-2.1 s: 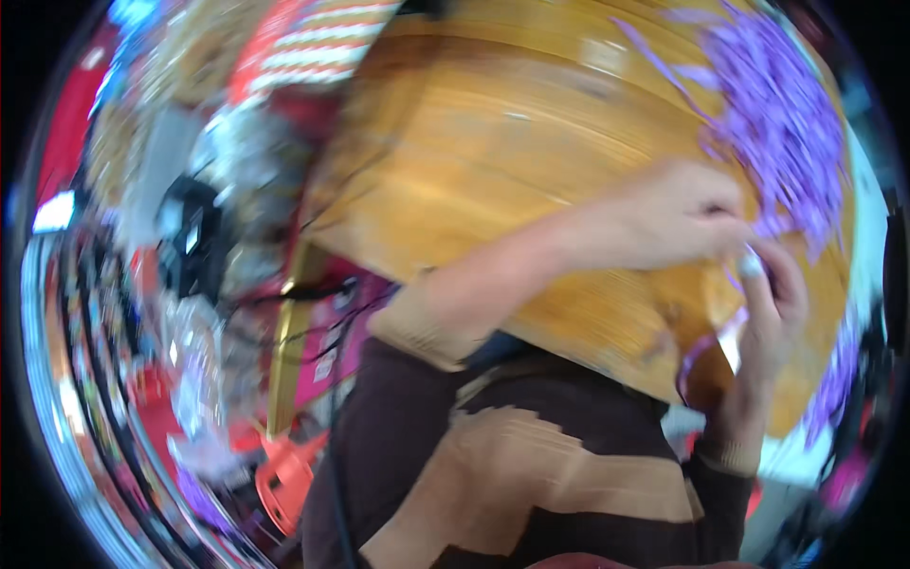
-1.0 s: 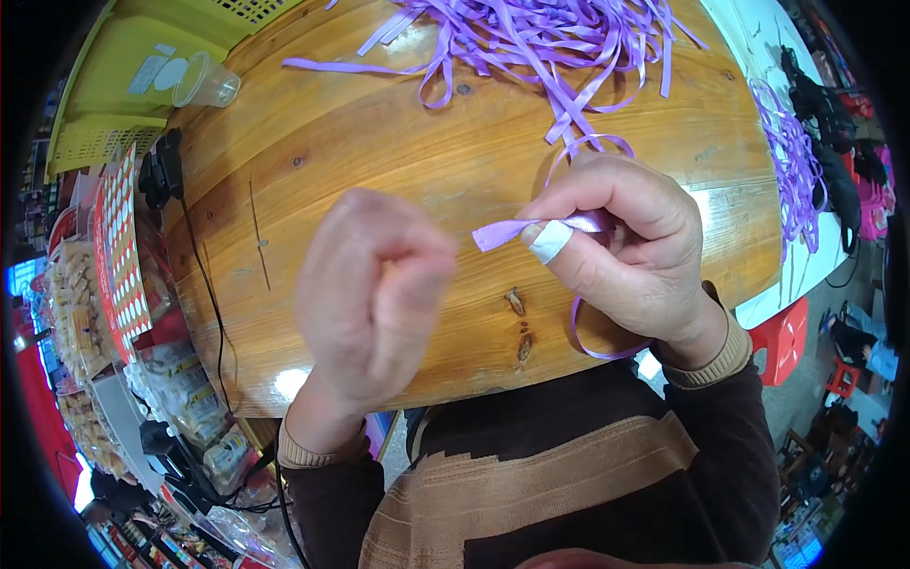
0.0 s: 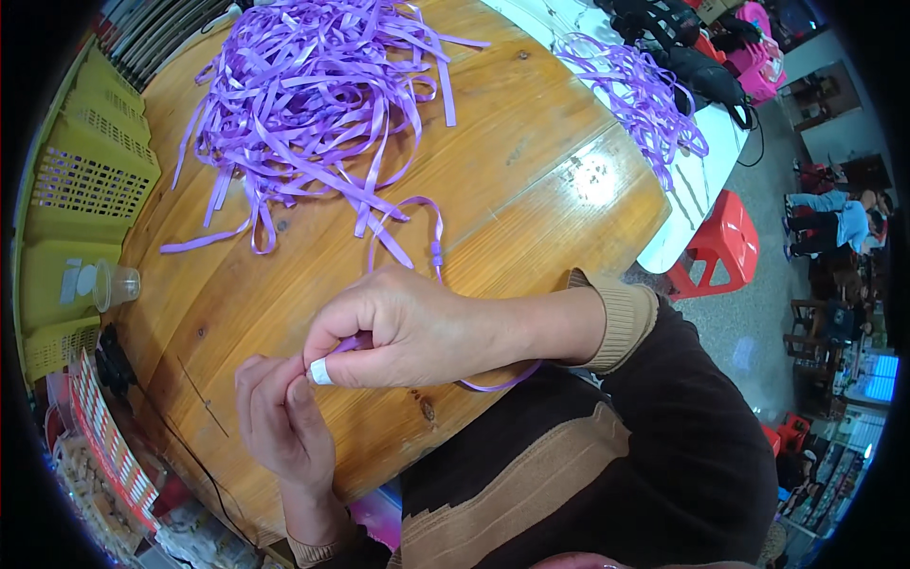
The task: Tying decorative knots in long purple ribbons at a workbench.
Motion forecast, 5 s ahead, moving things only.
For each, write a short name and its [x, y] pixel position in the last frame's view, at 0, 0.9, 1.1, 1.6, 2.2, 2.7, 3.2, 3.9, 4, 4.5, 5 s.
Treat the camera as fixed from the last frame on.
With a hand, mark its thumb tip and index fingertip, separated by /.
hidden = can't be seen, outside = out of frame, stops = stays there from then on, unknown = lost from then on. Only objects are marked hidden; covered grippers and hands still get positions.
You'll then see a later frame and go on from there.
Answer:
purple ribbon with two clasp beads: [355, 341] [347, 325] [345, 338] [329, 364] [319, 367] [331, 362] [336, 358] [332, 347] [332, 349] [344, 361] [357, 370]
left hand: [299, 373]/[298, 361] [316, 355]/[313, 352] [321, 369]/[321, 366] [330, 373]/[325, 365] [323, 374]/[324, 362] [329, 379]/[311, 360] [327, 373]/[321, 347] [302, 369]/[293, 361] [301, 373]/[291, 363] [338, 385]/[336, 372] [377, 350]/[356, 266]
right hand: [329, 374]/[329, 368] [344, 338]/[316, 328] [348, 354]/[315, 349] [354, 355]/[328, 354] [362, 355]/[319, 356] [362, 348]/[332, 351] [357, 341]/[329, 344] [359, 349]/[342, 340] [364, 351]/[347, 342] [363, 362]/[353, 356] [342, 273]/[320, 284]

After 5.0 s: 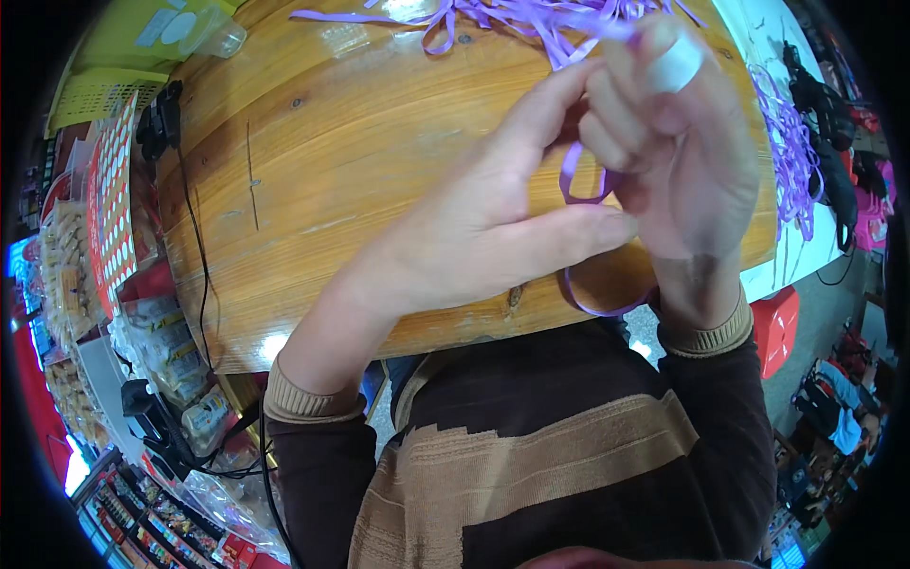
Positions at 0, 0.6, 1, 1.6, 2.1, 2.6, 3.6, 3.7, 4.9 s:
purple ribbon with two clasp beads: [572, 178] [603, 248] [544, 240] [498, 219] [448, 248] [404, 254] [291, 274] [289, 273] [399, 285]
left hand: [604, 170]/[610, 88] [344, 337]/[356, 314] [210, 325]/[219, 307] [162, 322]/[174, 312] [167, 377]/[171, 365] [122, 354]/[133, 354] [104, 372]/[117, 375] [104, 373]/[117, 375] [117, 323]/[131, 341]
right hand: [681, 66]/[648, 57] [863, 150]/[859, 137] [856, 167]/[851, 157] [846, 159]/[843, 176] [830, 154]/[831, 161] [828, 157]/[824, 148] [341, 264]/[334, 247] [340, 264]/[333, 247] [445, 312]/[418, 259]

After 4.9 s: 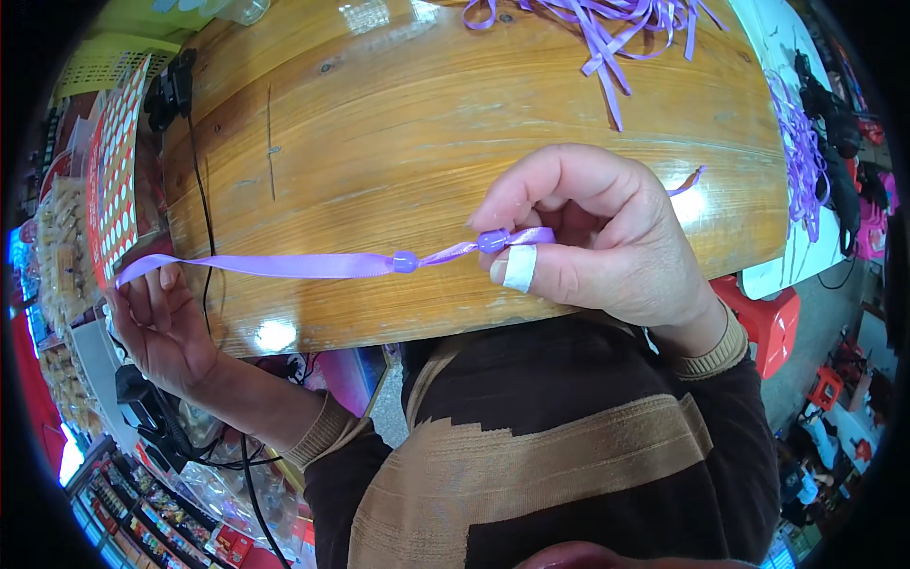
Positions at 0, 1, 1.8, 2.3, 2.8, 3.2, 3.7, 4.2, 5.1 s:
purple ribbon with two clasp beads: [444, 255] [541, 136] [560, 131] [558, 151] [563, 153] [569, 163] [534, 130] [496, 129] [509, 148]
left hand: [113, 297]/[127, 318] [143, 235]/[177, 246] [447, 107]/[470, 144] [476, 116]/[499, 177] [492, 148]/[495, 168] [499, 144]/[509, 181] [503, 135]/[504, 160] [472, 112]/[488, 120] [487, 145]/[491, 144]
right hand: [508, 278]/[482, 220] [673, 144]/[664, 109] [530, 153]/[516, 133] [531, 162]/[518, 144] [528, 164]/[513, 137] [534, 170]/[525, 153] [542, 142]/[527, 117] [509, 157]/[501, 139] [540, 162]/[509, 130]

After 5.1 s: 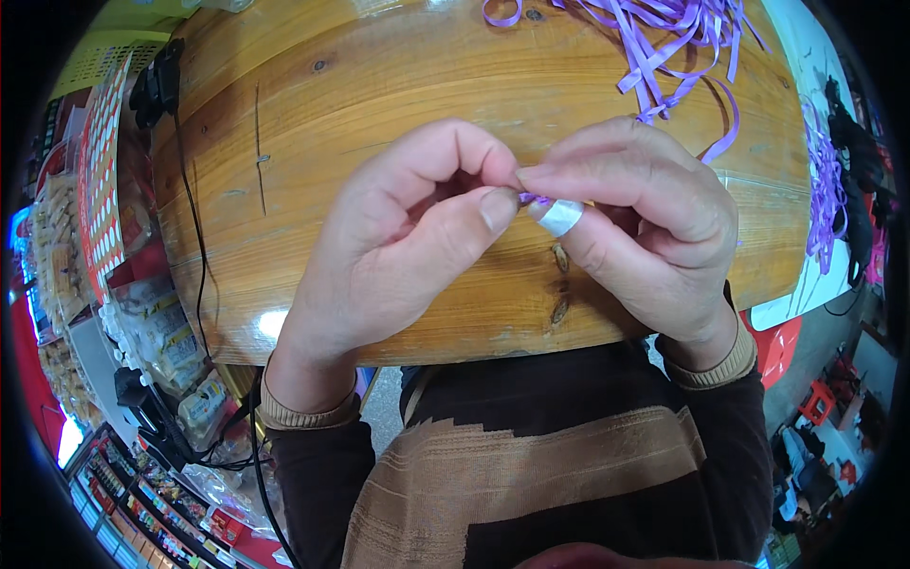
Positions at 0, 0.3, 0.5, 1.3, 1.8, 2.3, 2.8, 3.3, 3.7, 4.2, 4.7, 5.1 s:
purple ribbon with two clasp beads: [535, 201] [521, 207] [510, 188] [616, 184] [559, 190] [555, 209] [540, 201] [597, 219] [615, 216] [680, 210] [633, 331] [595, 335]
left hand: [509, 200]/[513, 190] [507, 186]/[517, 183] [517, 201]/[522, 182] [544, 195]/[552, 178] [524, 187]/[550, 177] [539, 204]/[542, 187] [518, 217]/[507, 187] [514, 221]/[504, 193] [519, 227]/[518, 191] [599, 319]/[605, 258] [518, 346]/[531, 319] [526, 395]/[542, 363]
right hand: [569, 217]/[537, 182] [565, 213]/[520, 172] [577, 213]/[534, 170] [622, 184]/[600, 161] [575, 203]/[580, 176] [573, 214]/[571, 187] [567, 213]/[551, 187] [570, 224]/[560, 198] [587, 227]/[585, 210] [682, 282]/[676, 268] unknown

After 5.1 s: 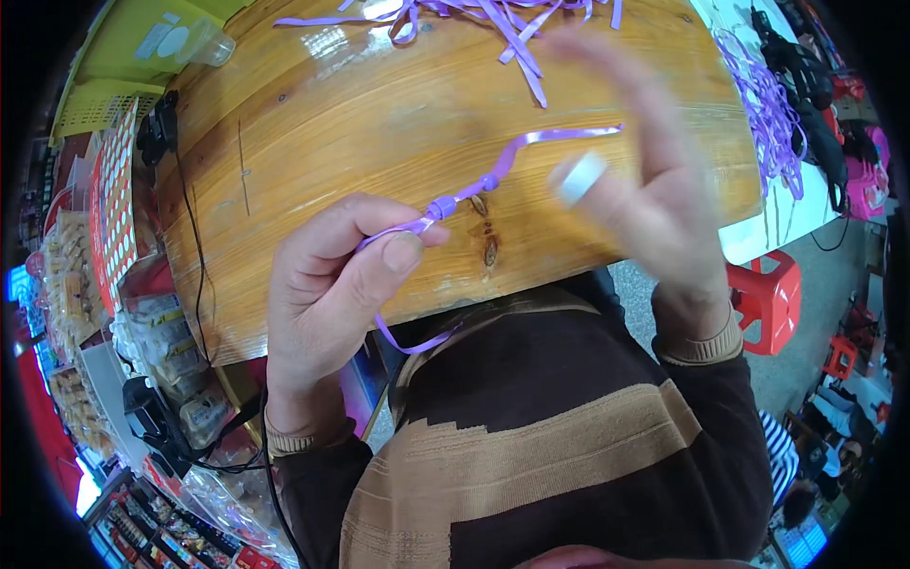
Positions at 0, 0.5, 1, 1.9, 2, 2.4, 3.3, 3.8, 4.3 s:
purple ribbon with two clasp beads: [452, 202] [452, 253] [431, 168] [485, 229] [491, 223] [509, 231] [458, 264] [393, 303] [416, 296]
left hand: [399, 252]/[420, 238] [465, 267]/[462, 213] [141, 299]/[149, 279] [242, 347]/[238, 292] [249, 347]/[247, 297] [229, 355]/[243, 308] [257, 307]/[243, 267] [402, 302]/[377, 285] [424, 301]/[399, 290]
right hand: [577, 169]/[583, 51] [499, 252]/[474, 249] [759, 140]/[739, 129] [789, 163]/[777, 133] [788, 161]/[776, 133] [790, 159]/[777, 135] [760, 140]/[752, 115] [405, 339]/[352, 273] [432, 301]/[412, 275]

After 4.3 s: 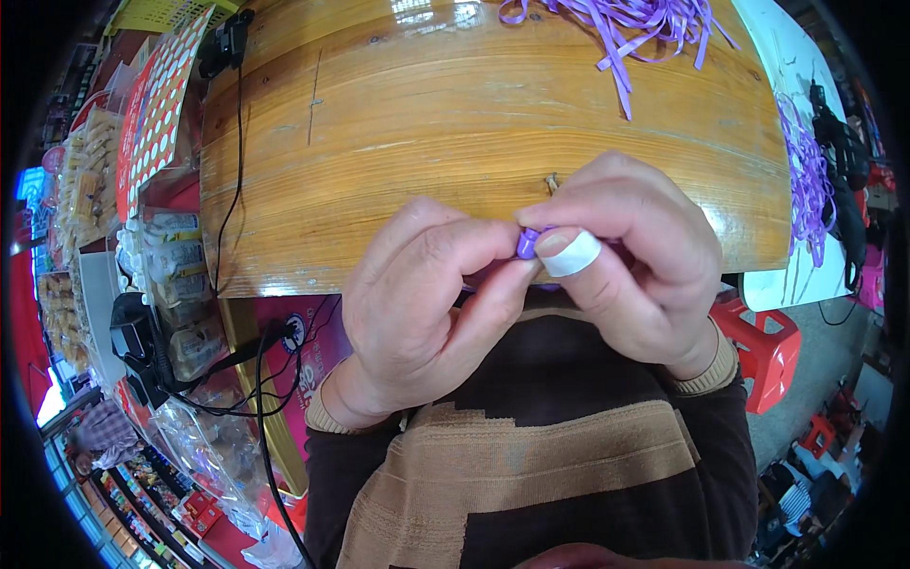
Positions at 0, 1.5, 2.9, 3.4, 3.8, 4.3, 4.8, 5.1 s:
purple ribbon with two clasp beads: [529, 245] [519, 268] [512, 219] [543, 186] [541, 188] [532, 186] [534, 200] [539, 206]
left hand: [521, 257]/[514, 235] [505, 284]/[507, 251] [497, 240]/[499, 196] [520, 209]/[528, 155] [513, 206]/[528, 155] [497, 200]/[517, 147] [508, 217]/[526, 165] [505, 222]/[531, 173]
right hand: [552, 251]/[540, 220] [548, 277]/[522, 227] [563, 232]/[530, 194] [582, 212]/[570, 177] [581, 205]/[569, 179] [570, 209]/[558, 179] [575, 215]/[558, 188] [577, 212]/[563, 193]

